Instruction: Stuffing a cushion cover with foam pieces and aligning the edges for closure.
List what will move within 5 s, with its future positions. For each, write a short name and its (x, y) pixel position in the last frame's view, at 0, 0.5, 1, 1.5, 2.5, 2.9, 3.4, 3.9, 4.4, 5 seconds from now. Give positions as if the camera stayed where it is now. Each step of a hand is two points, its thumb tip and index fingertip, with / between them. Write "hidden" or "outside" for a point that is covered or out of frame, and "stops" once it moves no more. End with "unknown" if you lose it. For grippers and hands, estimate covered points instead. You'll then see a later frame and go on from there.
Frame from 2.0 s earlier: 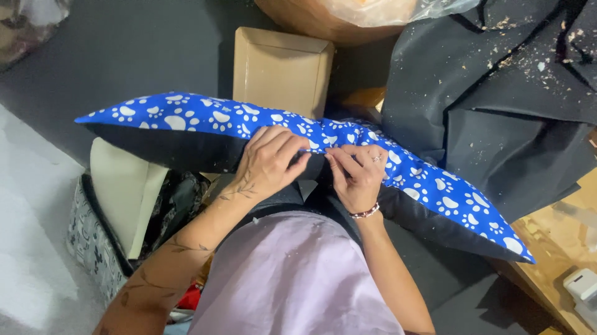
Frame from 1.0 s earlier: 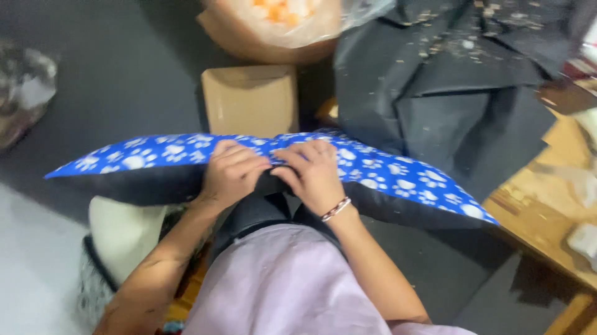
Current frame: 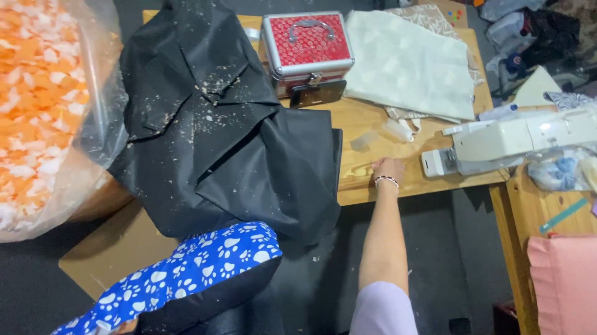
blue paw-print cushion with black back: (123, 316) (110, 327) (130, 312) (115, 330) outside outside outside outside outside (108, 334)
right hand: (374, 165)/(373, 167) (388, 168)/(389, 168) (374, 168)/(373, 169) (196, 270)/(192, 282) outside outside outside outside outside outside

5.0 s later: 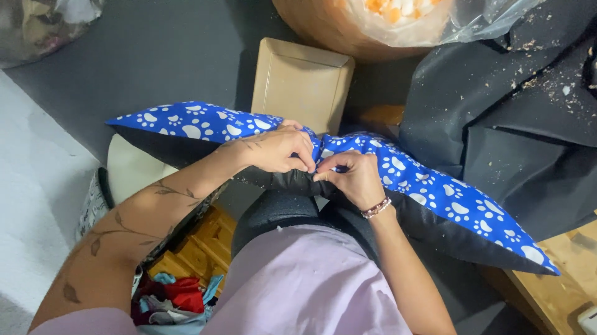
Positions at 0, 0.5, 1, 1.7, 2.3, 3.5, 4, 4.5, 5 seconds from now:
blue paw-print cushion with black back: (326, 158) (326, 155) (328, 157) (323, 152) (321, 151) stops
left hand: (309, 169)/(313, 176) (297, 161)/(308, 147) (286, 155)/(284, 141) (298, 142)/(293, 148) (298, 144)/(292, 145) (291, 141)/(292, 145) stops
right hand: (312, 176)/(318, 171) (320, 168)/(323, 158) (332, 163)/(334, 159) (301, 157)/(308, 156) (328, 157)/(331, 159) (302, 159)/(310, 164) (297, 152)/(306, 158) (301, 149)/(308, 155) (296, 148)/(302, 143)

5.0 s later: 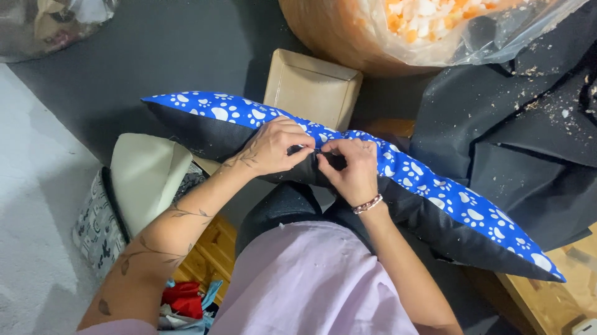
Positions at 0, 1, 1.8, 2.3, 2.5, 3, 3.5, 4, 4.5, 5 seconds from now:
left hand: (310, 147)/(312, 151) (308, 148)/(311, 143) (308, 150)/(304, 145) (309, 150)/(303, 142) (310, 151)/(305, 142) (294, 149)/(291, 142) (298, 150)/(292, 142) (297, 143)/(292, 142) stops
right hand: (318, 154)/(324, 149) (319, 161)/(321, 157) (320, 165)/(327, 170) (322, 166)/(325, 157) (316, 165)/(315, 145) (322, 154)/(320, 149) (318, 151)/(318, 149) (298, 151)/(301, 152) (306, 151)/(312, 153) (310, 151)/(311, 152)

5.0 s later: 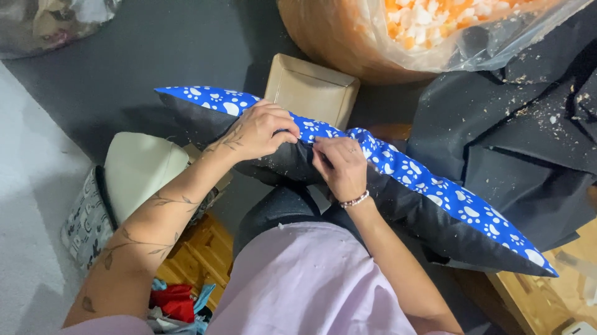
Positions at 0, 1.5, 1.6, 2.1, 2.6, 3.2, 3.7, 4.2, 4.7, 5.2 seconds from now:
left hand: (298, 140)/(294, 138) (293, 137)/(293, 137) (294, 137)/(293, 137) (293, 135)/(294, 135) (294, 142)/(293, 139) (292, 134)/(294, 139) (293, 140)/(298, 146) (294, 141)/(300, 146) (280, 137)/(281, 136) (289, 139)/(287, 134)
right hand: (313, 148)/(314, 149) (307, 144)/(311, 148) (307, 145)/(311, 148) (302, 145)/(306, 147) (300, 142)/(306, 147) (302, 143)/(307, 146) (304, 144)/(308, 146) (299, 147)/(310, 142) (305, 142)/(308, 141) (307, 139)/(310, 139)

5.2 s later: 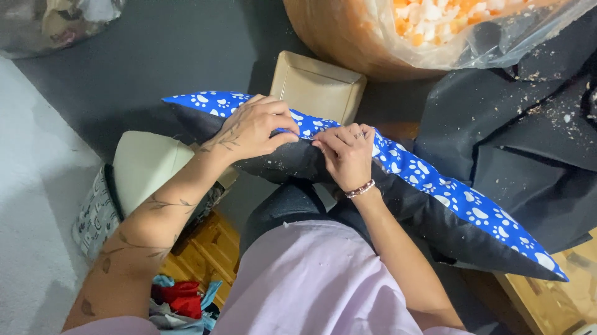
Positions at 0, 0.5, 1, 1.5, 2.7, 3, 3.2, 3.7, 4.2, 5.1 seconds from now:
blue paw-print cushion with black back: (351, 152) (355, 153) (358, 155) (352, 153) (355, 154) (354, 154) (355, 154) (357, 155) (365, 157) (363, 166)
left hand: (296, 139)/(293, 134) (297, 131)/(289, 135) (305, 146)/(302, 128) (291, 133)/(290, 129) (288, 129)/(283, 129) (317, 142)/(308, 122) (339, 150)/(335, 141) (332, 139)/(332, 140) (351, 156)/(349, 140) (341, 157)/(337, 157)
right hand: (314, 139)/(317, 138) (313, 138)/(314, 138) (382, 148)/(383, 137) (342, 158)/(350, 138) (342, 148)/(347, 148) (346, 146)/(351, 146) (348, 147)/(352, 146) (345, 147)/(349, 147) (403, 150)/(397, 144) (414, 194)/(417, 195)

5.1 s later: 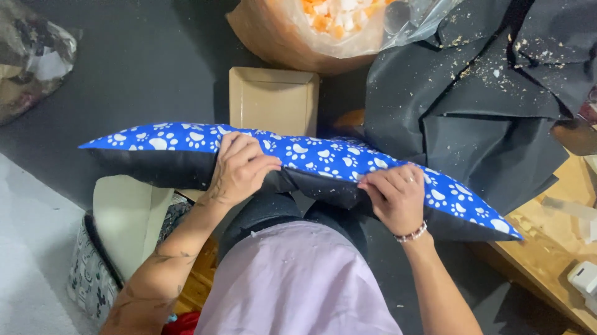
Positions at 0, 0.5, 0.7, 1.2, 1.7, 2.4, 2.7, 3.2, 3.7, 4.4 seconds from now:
blue paw-print cushion with black back: (306, 166) (304, 174) (305, 170) (303, 170) (306, 171) (323, 182) (345, 192) (376, 224) (373, 244) (346, 222)
left hand: (282, 162)/(278, 163) (286, 179)/(282, 183) (283, 175)/(281, 180) (277, 172)/(277, 170) (289, 187)/(295, 155) (273, 221)/(296, 169) (397, 203)/(387, 193) (406, 250)/(402, 239) (413, 270)/(405, 255) (412, 271)/(410, 260)
right hand: (360, 180)/(363, 181) (367, 187)/(367, 187) (372, 178)/(365, 180) (358, 173)/(354, 180) (360, 174)/(356, 171) (374, 193)/(372, 206) (391, 215)/(390, 233) (413, 246)/(411, 262) (375, 272)/(376, 261) (337, 269)/(343, 241)

